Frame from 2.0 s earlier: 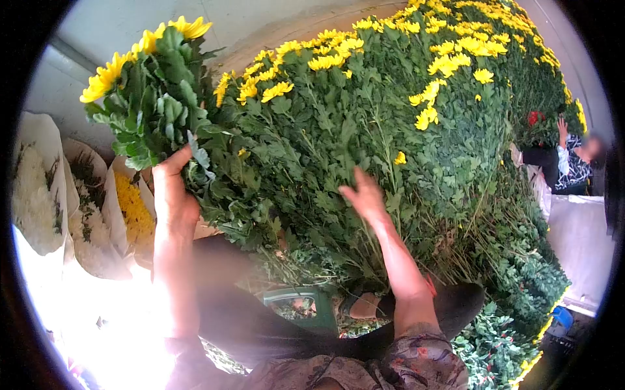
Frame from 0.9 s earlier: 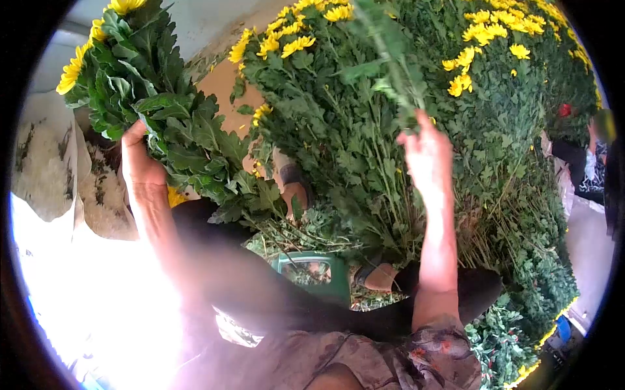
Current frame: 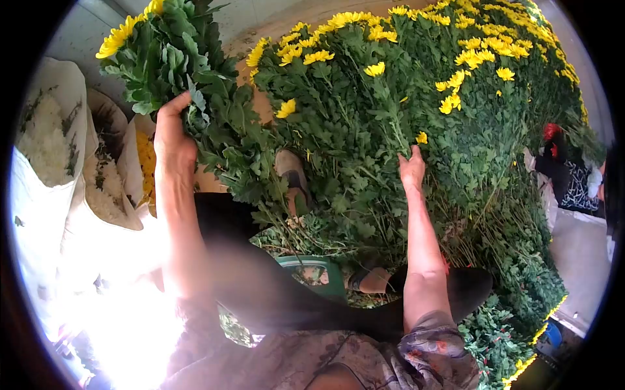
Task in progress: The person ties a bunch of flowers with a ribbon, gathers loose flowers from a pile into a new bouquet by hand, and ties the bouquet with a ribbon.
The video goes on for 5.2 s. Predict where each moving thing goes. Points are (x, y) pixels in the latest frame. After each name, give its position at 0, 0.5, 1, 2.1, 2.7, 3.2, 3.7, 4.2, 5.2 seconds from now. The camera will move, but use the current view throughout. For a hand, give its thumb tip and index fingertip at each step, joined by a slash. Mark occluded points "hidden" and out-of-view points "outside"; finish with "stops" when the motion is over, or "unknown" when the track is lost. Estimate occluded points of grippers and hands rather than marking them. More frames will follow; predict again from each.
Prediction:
bouquet of yellow chrysanthemums: (193, 88) (201, 80) (219, 72) (257, 65) (262, 63) (264, 63) (192, 86) (187, 89) (236, 72)
left hand: (190, 93)/(195, 82) (202, 84)/(207, 73) (225, 79)/(229, 69) (264, 62)/(276, 61) (253, 65)/(272, 63) (255, 75)/(258, 67) (216, 106)/(212, 87) (188, 101)/(195, 78) (249, 79)/(255, 62)
right hand: (399, 155)/(409, 148) (412, 153)/(421, 145) (356, 153)/(366, 141) (311, 183)/(309, 173) (318, 167)/(315, 160) (327, 153)/(325, 159) (261, 184)/(278, 174) (326, 187)/(328, 169) (357, 161)/(361, 142)

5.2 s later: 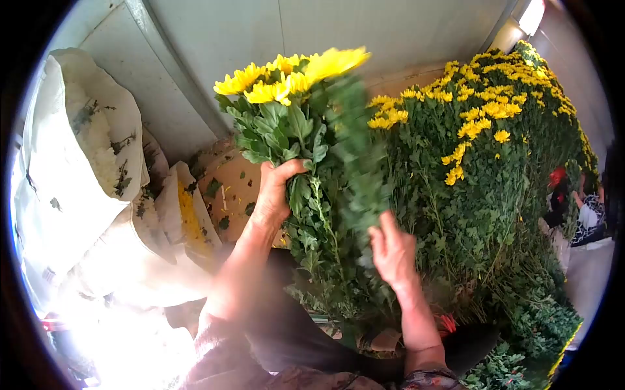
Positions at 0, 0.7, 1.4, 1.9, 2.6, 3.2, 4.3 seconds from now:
bouquet of yellow chrysanthemums: (293, 156) (286, 155) (296, 146) (298, 145) (315, 152) (310, 153) (309, 154)
left hand: (303, 163)/(305, 150) (283, 161)/(286, 151) (291, 183)/(289, 175) (289, 166)/(288, 167) (318, 169)/(314, 155) (317, 169)/(309, 151) (317, 168)/(316, 159)
right hand: (373, 227)/(376, 213) (384, 202)/(383, 184) (463, 195)/(482, 173) (473, 212)/(480, 198) (405, 226)/(413, 216) (430, 210)/(444, 197) (438, 182)/(444, 172)

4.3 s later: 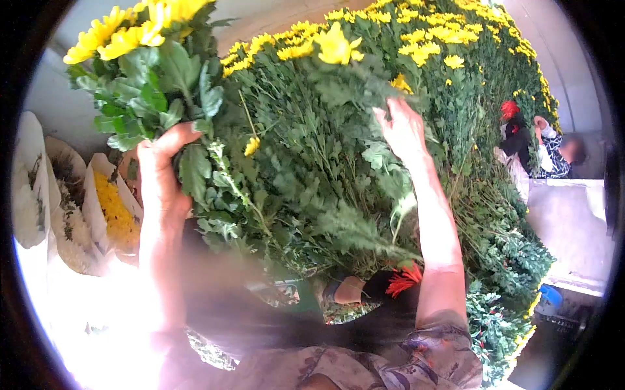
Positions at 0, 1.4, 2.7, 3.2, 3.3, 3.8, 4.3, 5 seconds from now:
bouquet of yellow chrysanthemums: (176, 112) (189, 104) (84, 199) (98, 189) (98, 191) (117, 162) (102, 185) (96, 189)
left hand: (188, 130)/(190, 114) (215, 117)/(216, 105) (104, 197)/(114, 182) (109, 198)/(117, 182) (112, 200)/(120, 186) (124, 208)/(132, 194) (143, 254)/(148, 240) (130, 251)/(136, 238)
right hand: (378, 113)/(386, 100) (485, 61)/(474, 51) (285, 218)/(294, 182) (325, 199)/(321, 156) (348, 182)/(352, 137) (316, 187)/(324, 164) (335, 181)/(341, 164) (245, 200)/(246, 171)

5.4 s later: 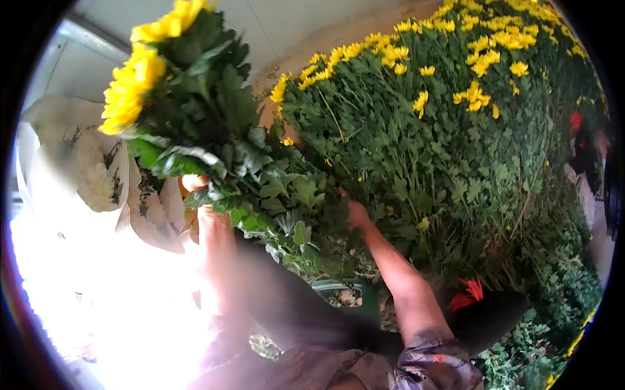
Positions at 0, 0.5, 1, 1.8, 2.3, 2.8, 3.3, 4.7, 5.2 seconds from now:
bouquet of yellow chrysanthemums: (215, 146) (241, 107) (266, 108) (269, 117) (269, 110) (297, 119) (332, 187) (426, 286) (460, 345)
left hand: (212, 188)/(221, 177) (260, 112)/(260, 100) (254, 124)/(257, 113) (274, 132)/(281, 124) (266, 130)/(273, 125) (315, 157)/(320, 142) (312, 237)/(325, 180) (390, 294)/(439, 258) (414, 332)/(460, 279)
right hand: (341, 211)/(341, 186) (434, 200)/(416, 188) (324, 194)/(325, 189) (375, 155)/(379, 141) (464, 148)/(466, 142) (438, 143)/(444, 111) (324, 277)/(397, 200) (440, 369)/(434, 354) (457, 384)/(530, 362)

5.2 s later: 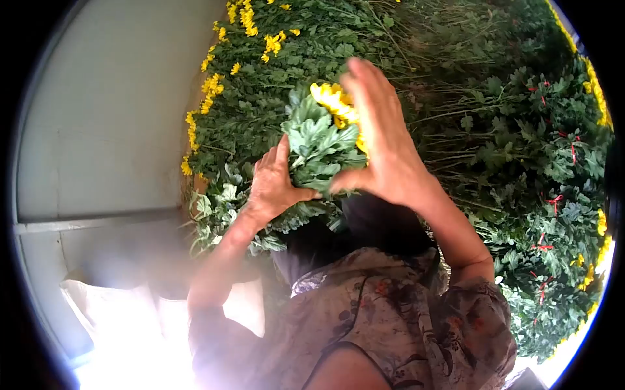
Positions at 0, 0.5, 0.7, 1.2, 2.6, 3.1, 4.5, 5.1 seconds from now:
bouquet of yellow chrysanthemums: (308, 161) (294, 183) (287, 174) (281, 140) (207, 137) (221, 127) (300, 153) (296, 173)
red ribbon: hidden hidden hidden hidden (390, 124) (413, 111) (257, 147) (268, 154)
left hand: (315, 197)/(281, 134) (295, 232)/(268, 164) (285, 194)/(268, 167) (281, 202)/(280, 179) (220, 202)/(216, 191) (229, 187)/(228, 180) (304, 183)/(288, 171) (284, 164)/(283, 163)
right hand: (323, 184)/(346, 73) (318, 198)/(279, 149) (298, 210)/(267, 166) (284, 202)/(298, 183) (398, 122)/(394, 136) (418, 109)/(413, 108) (261, 151)/(262, 151) (255, 148)/(255, 151)

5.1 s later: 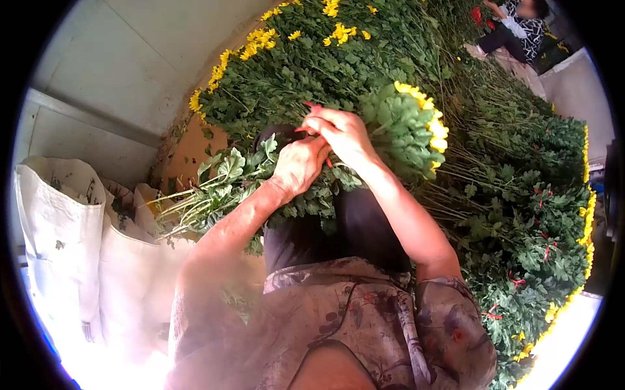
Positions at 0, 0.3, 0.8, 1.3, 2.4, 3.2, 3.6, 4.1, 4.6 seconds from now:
bouquet of yellow chrysanthemums: (337, 166) (329, 170) (328, 161) (328, 154) (334, 171) (329, 167) (324, 172) stops
red ribbon: (318, 135) (323, 146) (306, 145) (319, 143) (329, 167) (324, 153) (321, 153) (323, 160) (330, 157)
left hand: (328, 151)/(324, 150) (318, 153)/(317, 148) (305, 140)/(310, 145) (312, 134)/(304, 133) (327, 169)/(327, 161) (317, 162)/(320, 154) (319, 156)/(321, 148) (318, 165)/(318, 157) (318, 178)/(324, 169)
right hand: (313, 122)/(308, 124) (326, 130)/(323, 141) (320, 152)/(326, 147) (323, 139)/(321, 134) (338, 149)/(334, 152) (331, 156)/(336, 156) (330, 159)/(332, 155) (332, 162)/(333, 159) (349, 133)/(356, 131)

